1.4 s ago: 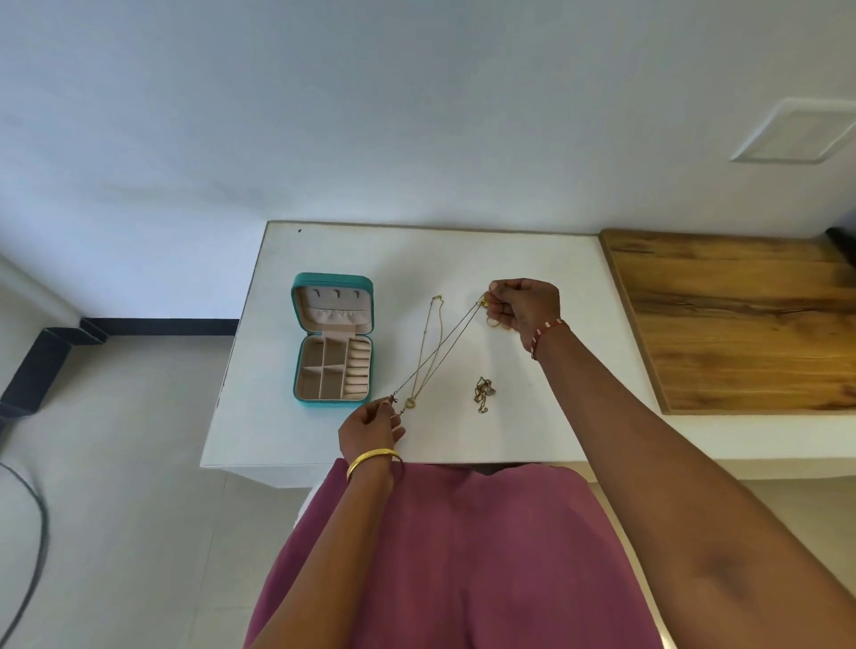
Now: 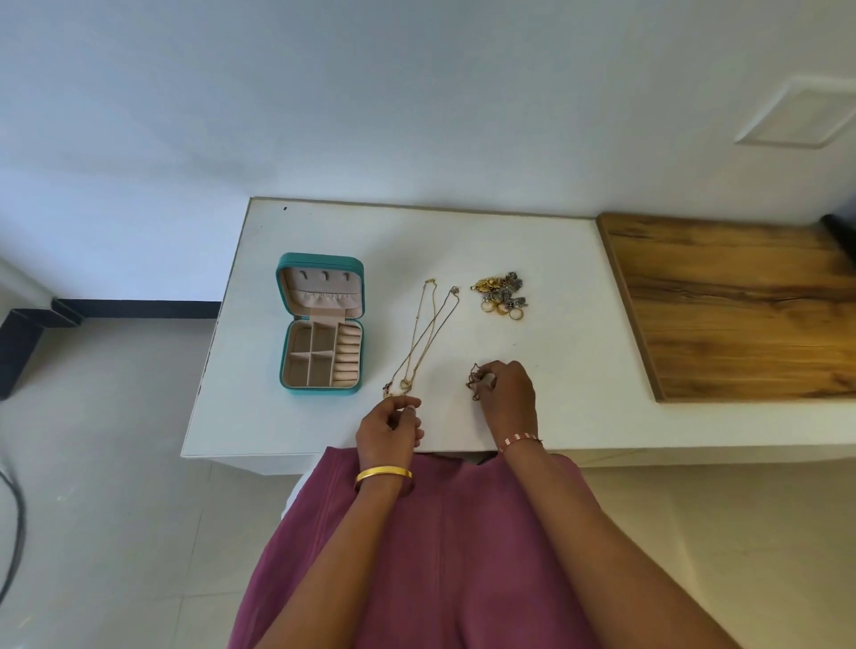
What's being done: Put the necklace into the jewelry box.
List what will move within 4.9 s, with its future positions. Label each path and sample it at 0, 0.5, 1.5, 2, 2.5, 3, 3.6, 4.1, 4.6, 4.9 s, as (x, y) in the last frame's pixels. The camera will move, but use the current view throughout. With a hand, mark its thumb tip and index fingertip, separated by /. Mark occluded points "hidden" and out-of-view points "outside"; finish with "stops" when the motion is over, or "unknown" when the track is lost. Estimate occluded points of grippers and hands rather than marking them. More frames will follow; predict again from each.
beaded chain necklace with dark pendant: (476, 380) (477, 381) (538, 483) (532, 491) (573, 465) (549, 467) (521, 472) (496, 515) (505, 550) (528, 527)
left hand: (406, 410)/(418, 402) (417, 411)/(433, 404) (535, 367)/(549, 350) (536, 396)/(548, 368) (491, 388)/(505, 368) (421, 380)/(474, 419) (408, 358)/(466, 406) (488, 400)/(533, 456) (504, 414)/(546, 463) (454, 390)/(492, 438)
right hand: (483, 382)/(481, 369) (478, 368)/(487, 362) (528, 396)/(540, 371) (537, 440)/(529, 404) (548, 425)/(533, 433) (580, 425)/(571, 476) (533, 469)/(541, 483) (506, 472)/(504, 464) (565, 442)/(566, 473) (558, 442)/(583, 471)

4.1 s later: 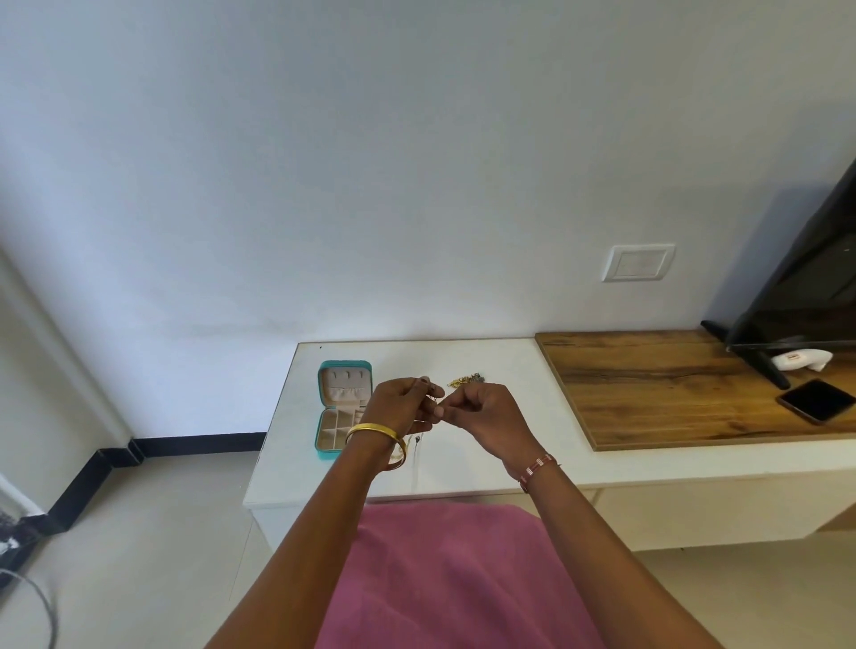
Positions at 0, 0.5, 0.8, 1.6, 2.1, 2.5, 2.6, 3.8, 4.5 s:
beaded chain necklace with dark pendant: (428, 418) (432, 430) (444, 426) (452, 433) (444, 456) (439, 440) (438, 435) (430, 434) (430, 422)
left hand: (424, 375)/(443, 393) (432, 382)/(449, 396) (411, 378)/(428, 393) (389, 443)/(406, 433) (396, 484)/(404, 476) (395, 467)/(398, 459) (396, 464)/(398, 455) (406, 469)/(406, 460) (402, 462)/(405, 453)
right hand: (436, 410)/(437, 411) (460, 390)/(456, 396) (460, 396)/(468, 401) (506, 399)/(503, 405) (478, 420)/(471, 420) (468, 407)/(461, 410) (464, 400)/(457, 404) (439, 392)/(438, 394) (446, 447)/(441, 432)

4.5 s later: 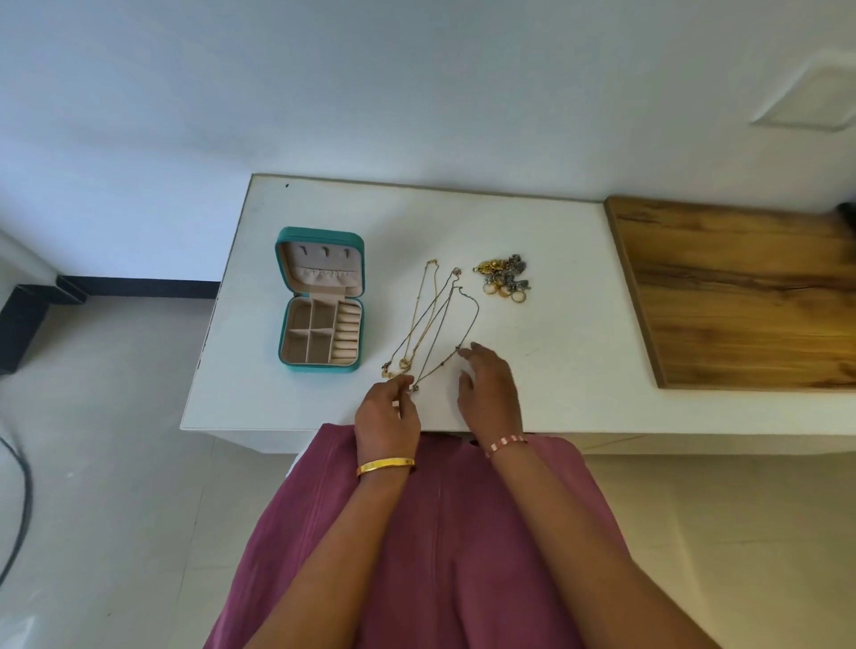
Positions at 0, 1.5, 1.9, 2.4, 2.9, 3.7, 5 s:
beaded chain necklace with dark pendant: (447, 332) (454, 335) (454, 333) (454, 336) (454, 330) (459, 335) (388, 460)
left hand: (404, 392)/(408, 377) (416, 405)/(423, 378) (418, 412)/(427, 379) (413, 395)/(420, 370) (421, 360)/(428, 341) (438, 331)/(452, 308) (459, 320)/(473, 363)
right hand: (466, 372)/(461, 347) (461, 394)/(453, 352) (445, 422)/(439, 400) (475, 371)/(468, 357) (463, 339)/(466, 341) (464, 321)/(460, 325) (455, 353)/(449, 365)

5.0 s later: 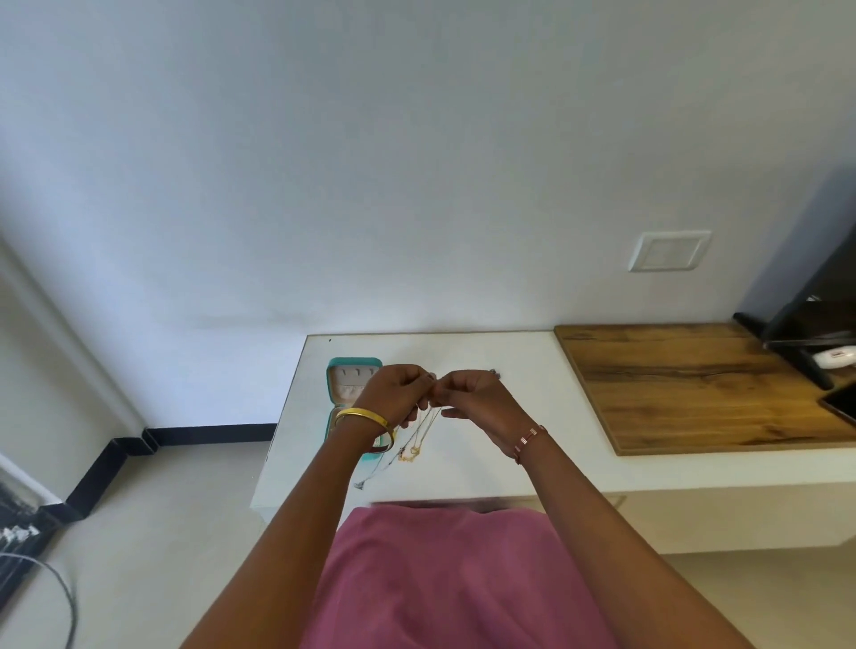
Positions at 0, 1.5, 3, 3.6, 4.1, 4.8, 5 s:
beaded chain necklace with dark pendant: (397, 447) (455, 371) (461, 430) (451, 435) (441, 436) (413, 451) (404, 444)
left hand: (428, 371)/(437, 392) (449, 384)/(470, 398) (425, 407)/(433, 407) (420, 388)/(432, 413) (414, 398)/(423, 406) (402, 417)/(415, 431) (390, 415)/(402, 428)
right hand: (430, 392)/(426, 396) (486, 324)/(448, 291) (455, 408)/(449, 419) (448, 401)/(459, 426) (445, 418)/(439, 426) (422, 419)/(418, 426) (408, 413)/(403, 420)

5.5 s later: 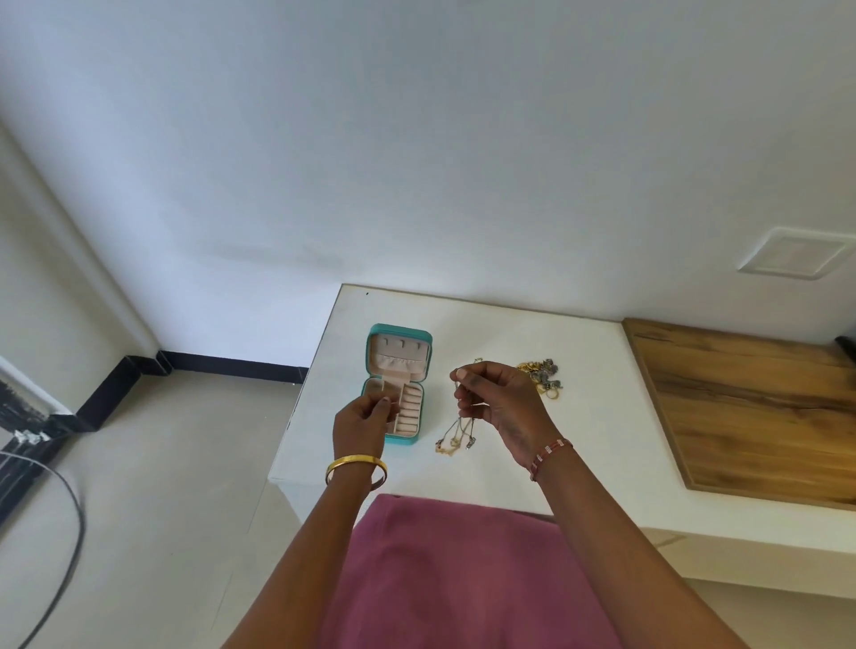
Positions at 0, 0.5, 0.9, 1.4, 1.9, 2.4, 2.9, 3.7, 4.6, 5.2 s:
teal jewelry box: (396, 383) (396, 383) (409, 398) (416, 400) (412, 398) (413, 398) (417, 399) stops
thin chain necklace with small pendant: (452, 431) (452, 431) (452, 431) (452, 431) (452, 431) (452, 431) (452, 431) (452, 431) (479, 406) (488, 420)
beaded chain necklace with dark pendant: (464, 415) (441, 400) (451, 415) (453, 411) (422, 362) (425, 372) (428, 373) (433, 387) stops
left hand: (385, 396)/(394, 396) (362, 410)/(353, 396) (380, 437)/(380, 421) (389, 362)/(375, 341) (384, 352)/(382, 341) (384, 358)/(383, 342) (384, 361)/(382, 345) (388, 362)/(382, 342) (438, 445)/(443, 434) (448, 455)/(451, 442)
right hand: (457, 377)/(450, 379) (441, 370)/(434, 370) (448, 393)/(441, 393) (438, 373)/(435, 377) (420, 356)/(423, 355) (432, 360)/(434, 362) (444, 355)/(447, 367) (459, 408)/(453, 400) (472, 483)/(466, 466) (492, 467)/(498, 470)

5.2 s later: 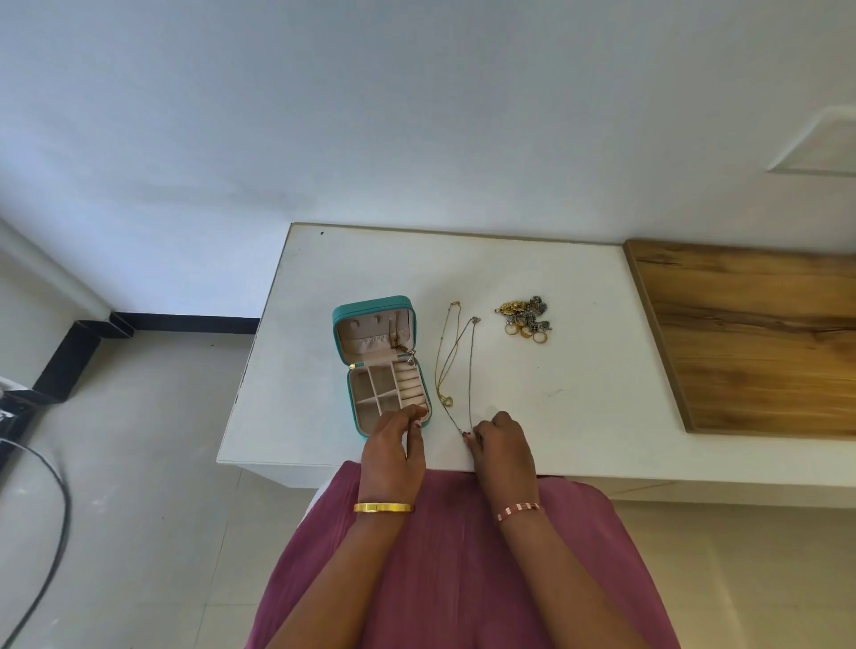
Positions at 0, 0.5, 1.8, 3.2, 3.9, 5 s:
thin chain necklace with small pendant: (461, 377) (463, 381) (465, 389) (498, 428) (504, 629) outside
left hand: (415, 423)/(420, 406) (415, 423)/(420, 407) (416, 424)/(422, 409) (448, 384)/(474, 395) (438, 376)/(460, 378) (502, 500)/(533, 524)
right hand: (469, 428)/(477, 428) (486, 441)/(484, 423) (496, 447)/(496, 435) (510, 303)/(502, 303) (492, 514)/(485, 499) (548, 451)/(537, 470)

